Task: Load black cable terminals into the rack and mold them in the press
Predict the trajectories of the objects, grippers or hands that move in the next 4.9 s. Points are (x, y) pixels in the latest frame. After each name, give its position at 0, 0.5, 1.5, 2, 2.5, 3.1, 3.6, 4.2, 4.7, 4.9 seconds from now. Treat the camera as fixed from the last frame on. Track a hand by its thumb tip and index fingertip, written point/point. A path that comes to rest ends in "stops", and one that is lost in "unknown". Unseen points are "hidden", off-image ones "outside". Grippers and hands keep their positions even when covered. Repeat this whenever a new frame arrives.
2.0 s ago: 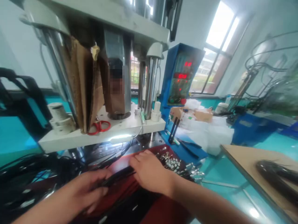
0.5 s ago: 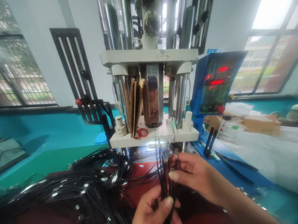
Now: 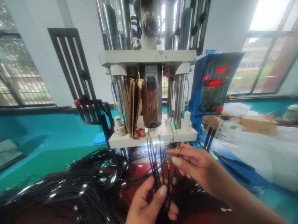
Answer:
bunch of black cables with metal terminals: (161, 177) (158, 175) (166, 165) (166, 172) (173, 191) (172, 188) (171, 186) (170, 190) (178, 189) (180, 191)
long metal terminal rack: hidden hidden hidden hidden (151, 154) (151, 154) (149, 155) (163, 157) (186, 163) (186, 164)
left hand: (167, 187)/(171, 184) (164, 183)/(167, 174) (171, 185)/(175, 179) (170, 191)/(173, 182) (185, 208)/(187, 222) (181, 188)/(180, 185) (174, 197)/(178, 179) (178, 196)/(174, 188) (186, 203)/(184, 195) (188, 212)/(188, 201)
right hand: (173, 161)/(167, 156) (167, 165)/(168, 166) (171, 144)/(170, 149) (163, 155)/(164, 156) (168, 167)/(167, 163) (167, 170)/(163, 167) (159, 157)/(160, 154) (178, 165)/(173, 162) (192, 175)/(189, 176) (190, 170)/(190, 176)

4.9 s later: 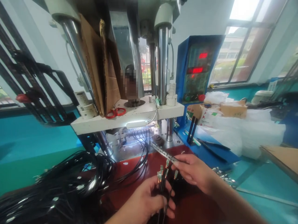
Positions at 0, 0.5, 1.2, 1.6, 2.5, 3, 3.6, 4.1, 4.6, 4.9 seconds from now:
bunch of black cables with metal terminals: (163, 185) (178, 197) (176, 196) (178, 198) (173, 193) stops
long metal terminal rack: (169, 157) (179, 162) (187, 165) (182, 166) (182, 169) (179, 169) (178, 169) (177, 170) (175, 170) (173, 168)
left hand: (170, 206)/(171, 194) (181, 220)/(185, 206) (177, 209)/(181, 192) (187, 199)/(185, 191) (186, 196)/(183, 206) (184, 198)/(186, 206) (184, 199)/(185, 207) (185, 199)/(185, 207) (186, 196)/(187, 207) (187, 197)/(188, 204)
right hand: (174, 162)/(174, 168) (182, 170)/(184, 175) (189, 178)/(187, 179) (185, 179)/(184, 181) (191, 175)/(184, 170) (188, 176)/(181, 171) (187, 176)/(181, 172) (186, 178)/(181, 173) (184, 180)/(179, 175) (184, 179)/(178, 174)

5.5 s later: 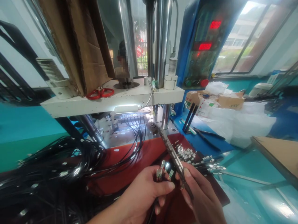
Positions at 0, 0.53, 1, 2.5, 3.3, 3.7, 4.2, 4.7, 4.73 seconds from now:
bunch of black cables with metal terminals: (163, 180) (165, 181) (166, 181) (162, 180) (162, 181) (154, 183) (156, 184) (159, 181) (159, 181)
long metal terminal rack: (176, 162) (175, 161) (174, 162) (173, 163) (169, 160) (175, 163) stops
left hand: (176, 184)/(171, 179) (177, 181)/(175, 184) (177, 181)/(174, 187) (173, 178)/(169, 182) (174, 175)/(170, 180) (162, 169)/(162, 165) (165, 175)/(161, 172) (169, 172)/(166, 173) (169, 172)/(166, 174)
right hand: (186, 169)/(182, 164) (183, 169)/(179, 163) (182, 171)/(177, 164) (183, 170)/(177, 164) (181, 173)/(175, 165) (185, 170)/(181, 165) (184, 171)/(180, 165) stops

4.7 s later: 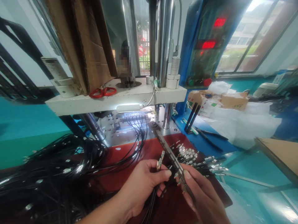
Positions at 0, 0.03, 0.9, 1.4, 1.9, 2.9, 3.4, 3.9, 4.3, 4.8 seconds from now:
left hand: (171, 171)/(167, 173) (171, 171)/(168, 174) (169, 170)/(167, 174) (162, 161)/(162, 162) (170, 163)/(168, 172) (164, 162)/(164, 172) (153, 173)/(153, 168) (151, 172)/(151, 169) (150, 168)/(153, 168) (160, 198)/(157, 195)
right hand: (185, 171)/(179, 165) (185, 171)/(179, 165) (180, 174)/(174, 166) (189, 175)/(183, 168) (187, 176)/(182, 169) (185, 177)/(178, 169) (188, 176)/(181, 169) (188, 176)/(181, 170) (189, 176)/(181, 169) (187, 176)/(179, 171)

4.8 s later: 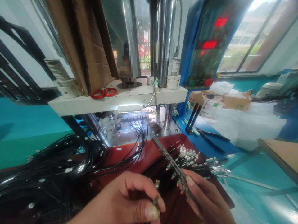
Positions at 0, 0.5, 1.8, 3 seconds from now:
bunch of black cables with metal terminals: (161, 187) (160, 182) (156, 183) (159, 182)
left hand: (159, 199)/(156, 196) (161, 165)/(162, 169) (151, 160)/(149, 158) (156, 159)/(158, 167)

